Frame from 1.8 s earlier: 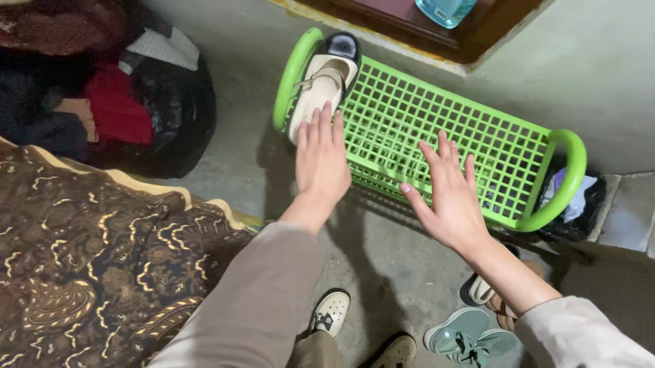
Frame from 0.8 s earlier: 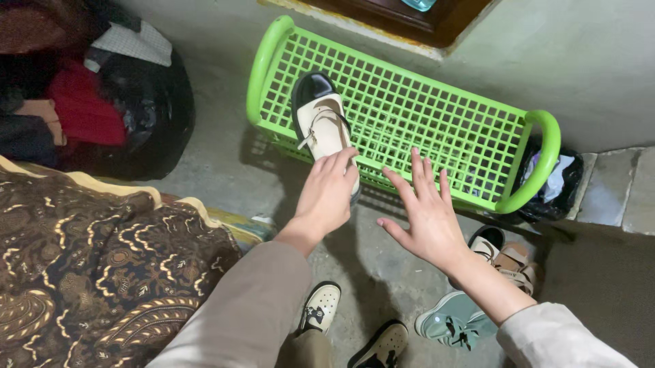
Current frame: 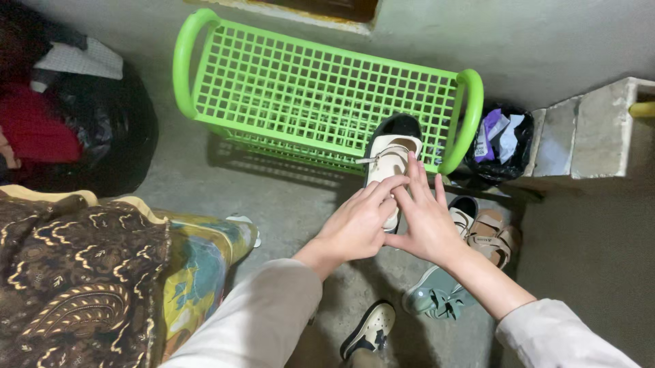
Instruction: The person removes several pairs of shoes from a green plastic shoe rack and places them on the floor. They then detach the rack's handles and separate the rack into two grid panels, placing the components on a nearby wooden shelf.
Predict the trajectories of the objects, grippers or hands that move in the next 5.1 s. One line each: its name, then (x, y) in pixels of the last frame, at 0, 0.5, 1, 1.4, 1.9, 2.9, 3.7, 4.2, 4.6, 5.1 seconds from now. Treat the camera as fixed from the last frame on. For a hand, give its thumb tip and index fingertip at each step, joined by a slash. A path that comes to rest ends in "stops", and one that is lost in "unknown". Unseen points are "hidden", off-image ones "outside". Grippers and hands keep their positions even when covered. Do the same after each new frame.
cream shoe with black toe: (392, 168) (423, 217) (443, 267) (445, 268) (447, 229) (444, 225) (428, 263) stops
left hand: (380, 227)/(396, 208) (434, 291)/(447, 265) (454, 328)/(457, 301) (436, 291)/(449, 265) (428, 265)/(436, 247) (435, 257)/(444, 237) (558, 260)/(602, 207) outside unknown
right hand: (382, 236)/(391, 178) (440, 300)/(428, 242) (453, 332)/(443, 301) (453, 301)/(455, 283) (449, 245)/(454, 243) (437, 260)/(444, 247) (609, 250)/(622, 220) outside unknown

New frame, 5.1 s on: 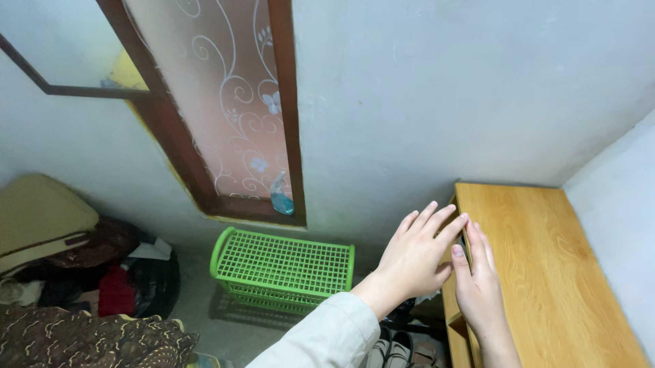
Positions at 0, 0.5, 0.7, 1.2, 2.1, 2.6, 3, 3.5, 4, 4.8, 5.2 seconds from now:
left hand: (450, 260)/(462, 215) (414, 253)/(425, 214) (374, 257)/(386, 221) (329, 271)/(339, 237) (317, 267)/(321, 239) (330, 263)/(335, 241) (326, 270)/(333, 249) (336, 269)/(346, 250) (345, 277)/(352, 252) (343, 281)/(350, 255) (342, 283)/(349, 256)
right hand: (457, 247)/(468, 222) (420, 247)/(432, 225) (380, 250)/(395, 229) (332, 262)/(348, 242) (352, 268)/(367, 255) (357, 261)/(365, 250) (351, 264)/(357, 253) (351, 261)/(361, 250) (353, 258)/(360, 248) (353, 260)/(361, 250) (351, 263)/(361, 254)

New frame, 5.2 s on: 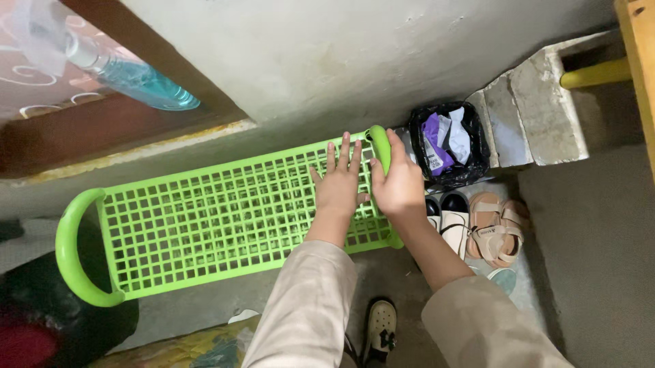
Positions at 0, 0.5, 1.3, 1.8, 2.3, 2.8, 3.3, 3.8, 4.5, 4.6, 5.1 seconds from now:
curved green plastic handle: (387, 176) (386, 172) (386, 164) (384, 165) (380, 163) (381, 166) (379, 168) (392, 159) (385, 164) (384, 166) (399, 152)
left hand: (366, 202)/(358, 140) (356, 209)/(352, 175) (354, 260)/(371, 210) (357, 259)/(371, 213) (373, 235)/(358, 199) (373, 236)/(359, 197) (375, 235)/(361, 197) (373, 227)/(357, 193) (352, 232)/(332, 191) (339, 222)/(305, 181) (277, 154)/(262, 127)
right hand: (375, 161)/(391, 129) (376, 226)/(386, 209) (377, 216)/(389, 210) (373, 213)/(389, 206) (366, 205)/(371, 216) (370, 221)/(390, 214) (374, 221)/(383, 219) (387, 217)/(393, 211) (394, 232)/(409, 220) (399, 238)/(413, 219) (424, 254)/(446, 229)

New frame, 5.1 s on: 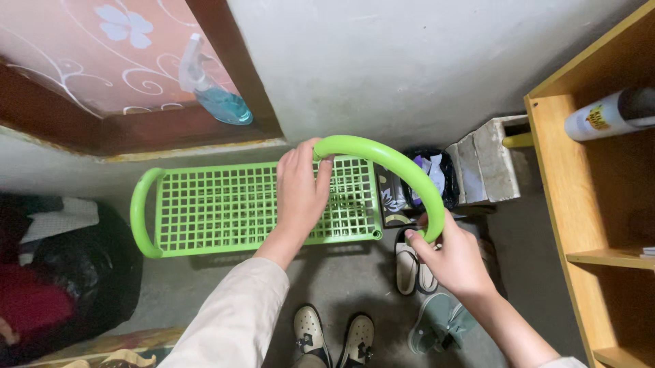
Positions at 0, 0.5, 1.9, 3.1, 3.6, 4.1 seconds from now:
curved green plastic handle: (399, 164) (515, 93) outside outside outside hidden
left hand: (329, 158)/(322, 142) (397, 145)/(375, 136) outside outside (642, 177)/outside (393, 194)/(386, 135)
right hand: (409, 233)/(424, 221) (532, 220)/(583, 192) outside outside outside (439, 191)/(439, 144)

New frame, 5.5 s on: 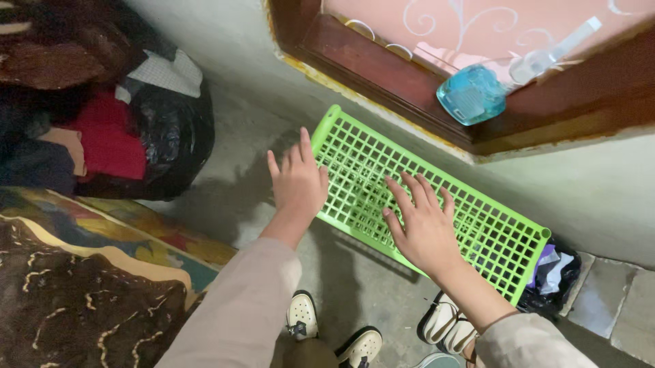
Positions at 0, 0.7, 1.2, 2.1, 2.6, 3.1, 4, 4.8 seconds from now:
curved green plastic handle: (315, 141) (304, 164) (318, 176) (321, 178) (326, 183) (328, 177) (334, 185) (315, 154)
left hand: (324, 169)/(300, 128) (300, 174)/(302, 158) (307, 173)/(320, 144) (310, 190)/(323, 144) (311, 191)/(323, 144) (314, 190)/(322, 143) (313, 192)/(322, 145) (302, 209)/(313, 182)
right hand: (386, 212)/(391, 178) (316, 151)/(331, 130) (315, 140)/(342, 119) (318, 127)/(344, 119) (329, 132)/(344, 134) (328, 126)/(340, 133) (343, 131)/(358, 145) (291, 207)/(299, 188)

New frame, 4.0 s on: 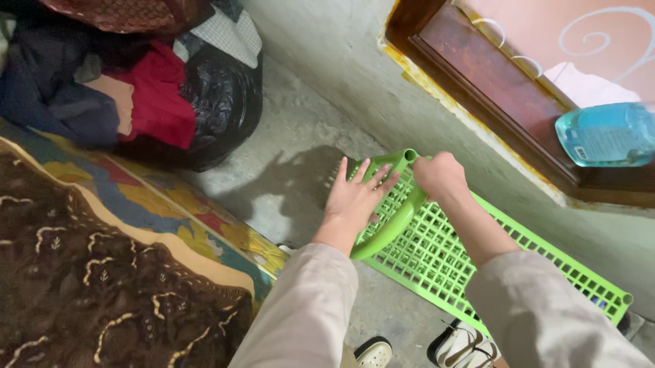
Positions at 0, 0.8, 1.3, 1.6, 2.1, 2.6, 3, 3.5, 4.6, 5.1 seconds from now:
curved green plastic handle: (400, 220) (414, 191) (414, 195) (415, 193) (453, 213) (652, 342) outside outside outside outside
left hand: (374, 221)/(398, 172) (358, 238)/(376, 210) (362, 229)/(382, 210) (365, 230)/(381, 209) (356, 228)/(374, 203) (556, 341)/(610, 293) outside unknown
right hand: (421, 160)/(430, 178) (359, 241)/(371, 219) (361, 238)/(371, 225) (359, 237)/(371, 226) (397, 268)/(414, 265) outside outside outside outside outside

